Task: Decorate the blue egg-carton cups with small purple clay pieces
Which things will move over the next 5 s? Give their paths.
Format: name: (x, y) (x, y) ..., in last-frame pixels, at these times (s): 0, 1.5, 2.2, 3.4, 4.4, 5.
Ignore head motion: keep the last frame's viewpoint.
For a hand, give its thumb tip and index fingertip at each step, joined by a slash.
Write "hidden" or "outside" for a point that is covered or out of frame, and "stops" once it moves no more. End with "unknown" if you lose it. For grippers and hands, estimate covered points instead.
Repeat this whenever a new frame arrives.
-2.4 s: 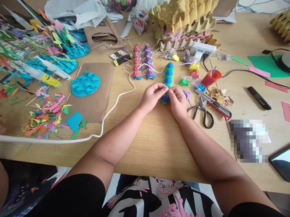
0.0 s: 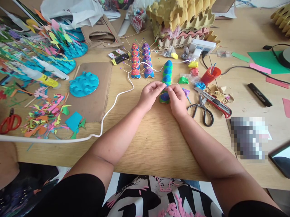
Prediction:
right hand: (167, 86)/(166, 92) (181, 81)/(170, 88) (164, 90)/(162, 86) (166, 87)/(164, 86) (169, 86)/(167, 90) (170, 85)/(166, 92)

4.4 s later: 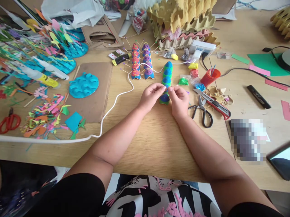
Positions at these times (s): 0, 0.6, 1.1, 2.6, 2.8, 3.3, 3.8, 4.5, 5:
right hand: (169, 87)/(167, 91) (170, 87)/(166, 93) (164, 91)/(162, 85) (167, 89)/(165, 91) (166, 89)/(164, 90) (169, 86)/(168, 91) (170, 85)/(170, 91) (174, 83)/(170, 95) (170, 86)/(167, 97)

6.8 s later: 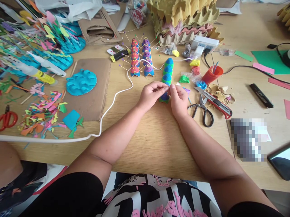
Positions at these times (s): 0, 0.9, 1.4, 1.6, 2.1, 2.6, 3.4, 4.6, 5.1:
left hand: (170, 87)/(168, 87) (169, 85)/(167, 86) (168, 85)/(166, 86) (168, 84)/(165, 86) (167, 84)/(166, 85) (166, 85)/(167, 85) (167, 86)/(167, 86) (165, 82)/(166, 84) (166, 83)/(166, 85)
right hand: (172, 82)/(169, 95) (167, 84)/(167, 94) (165, 85)/(164, 92) (165, 85)/(163, 91) (166, 85)/(164, 92) (166, 85)/(166, 93) (168, 84)/(166, 95) (173, 80)/(171, 93) (178, 77)/(171, 96)

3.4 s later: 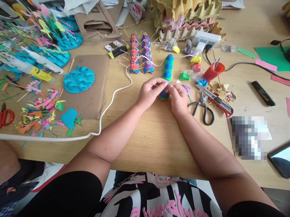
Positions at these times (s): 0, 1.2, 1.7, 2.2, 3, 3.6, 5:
right hand: (168, 81)/(166, 92) (173, 77)/(171, 91) (179, 74)/(171, 94) (172, 78)/(168, 95) (169, 82)/(167, 88) (175, 77)/(172, 87) (172, 79)/(169, 85)

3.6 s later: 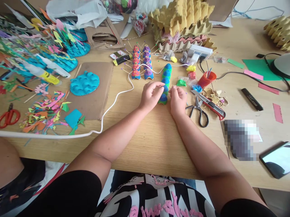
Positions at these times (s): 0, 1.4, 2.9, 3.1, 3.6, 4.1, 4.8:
right hand: (172, 83)/(170, 92) (170, 85)/(167, 90) (167, 86)/(165, 91) stops

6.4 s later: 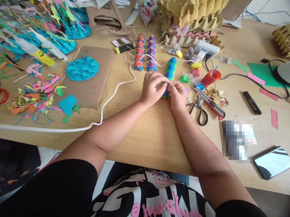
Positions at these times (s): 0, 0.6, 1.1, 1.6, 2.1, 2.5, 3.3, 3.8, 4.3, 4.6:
right hand: (168, 80)/(168, 86) (172, 79)/(170, 85) (170, 80)/(170, 86) (170, 79)/(169, 85) (169, 80)/(169, 85) (170, 78)/(168, 83) (176, 76)/(172, 88) (179, 74)/(175, 91) (172, 79)/(172, 84) (174, 78)/(172, 85)

